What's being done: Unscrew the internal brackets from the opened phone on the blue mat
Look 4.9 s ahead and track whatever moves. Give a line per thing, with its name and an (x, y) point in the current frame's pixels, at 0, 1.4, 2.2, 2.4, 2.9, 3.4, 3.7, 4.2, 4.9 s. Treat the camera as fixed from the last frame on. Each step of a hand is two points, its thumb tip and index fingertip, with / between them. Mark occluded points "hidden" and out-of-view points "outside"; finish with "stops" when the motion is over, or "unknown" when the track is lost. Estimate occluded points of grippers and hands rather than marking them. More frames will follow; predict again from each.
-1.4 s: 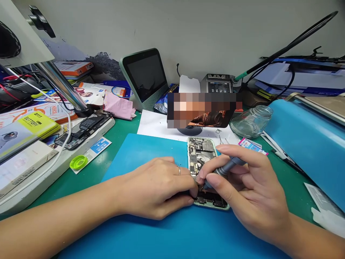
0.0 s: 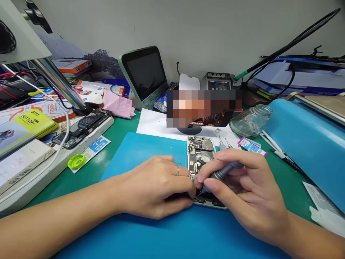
right hand: (209, 179)/(216, 159) (206, 177)/(218, 161) (209, 180)/(220, 163) (209, 180)/(219, 162) (212, 178)/(220, 160) (207, 173)/(217, 157) (205, 173)/(214, 156) (207, 173)/(216, 157) (208, 176)/(216, 159)

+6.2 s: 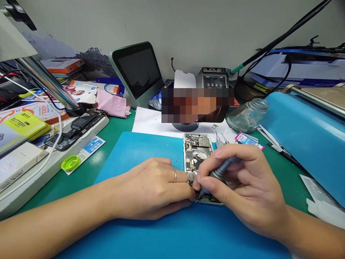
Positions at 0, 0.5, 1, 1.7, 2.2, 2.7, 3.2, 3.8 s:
gray precision screwdriver: (218, 172) (219, 170) (220, 171) (221, 171) (224, 170) stops
left hand: (191, 198)/(191, 199) (191, 198)/(188, 201) (189, 197)/(189, 200) (190, 195)/(188, 199) (191, 193)/(192, 192) (172, 151)/(174, 154) (169, 155)/(173, 157) (163, 155)/(173, 151)
right hand: (203, 176)/(214, 159) (204, 172)/(216, 159) (203, 175)/(218, 160) (205, 180)/(221, 160) (206, 175)/(226, 157) (210, 170)/(235, 152) (209, 168)/(232, 153) (224, 168)/(237, 154)

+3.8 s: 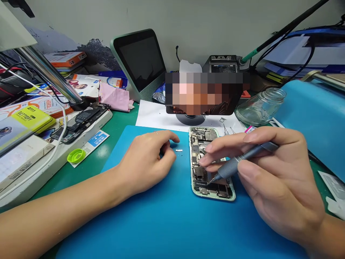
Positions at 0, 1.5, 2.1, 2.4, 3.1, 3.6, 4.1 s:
gray precision screwdriver: (239, 162) (237, 151) (241, 153) (238, 151) (246, 152) (243, 154) (251, 153)
left hand: (168, 149)/(178, 145) (196, 178)/(199, 170) (198, 185)/(207, 167) (197, 181)/(199, 172) (197, 180)/(206, 170) (199, 173)/(201, 172) (194, 164)/(196, 168)
right hand: (238, 161)/(254, 146) (224, 153)/(246, 139) (225, 154)/(254, 139) (223, 148)/(249, 135) (226, 151)/(258, 136) (225, 151)/(259, 139) (229, 150)/(269, 138)

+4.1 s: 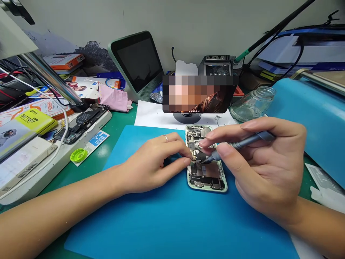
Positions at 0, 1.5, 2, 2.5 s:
gray precision screwdriver: (236, 146) hidden hidden (274, 189)
square metal phone component: (194, 167) (160, 152) (162, 151) (167, 147)
left hand: (189, 159)/(191, 162) (153, 151)/(162, 148) (157, 150)/(162, 149) (163, 149)/(165, 148)

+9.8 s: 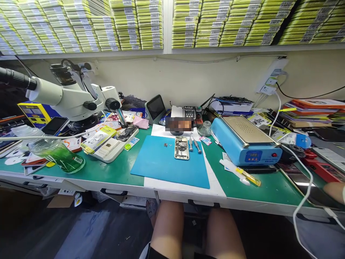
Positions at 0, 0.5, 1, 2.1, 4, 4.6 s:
gray precision screwdriver: hidden hidden (221, 195) (192, 140) (199, 136) (199, 135)

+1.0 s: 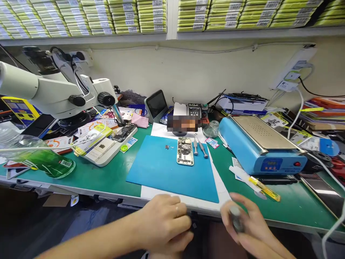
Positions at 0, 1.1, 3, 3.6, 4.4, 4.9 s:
gray precision screwdriver: (235, 218) (198, 145) (206, 140) (205, 137) (203, 138) (202, 139)
left hand: (190, 232)/(183, 227) (191, 182)/(195, 173) (185, 181)/(197, 176) (187, 183)/(197, 175) (186, 208)/(195, 176) (185, 208)/(194, 178)
right hand: (223, 203)/(212, 192) (195, 150)/(198, 137) (203, 140)/(204, 138) (202, 136)/(202, 135) (199, 137)/(196, 136) (198, 137)/(195, 137)

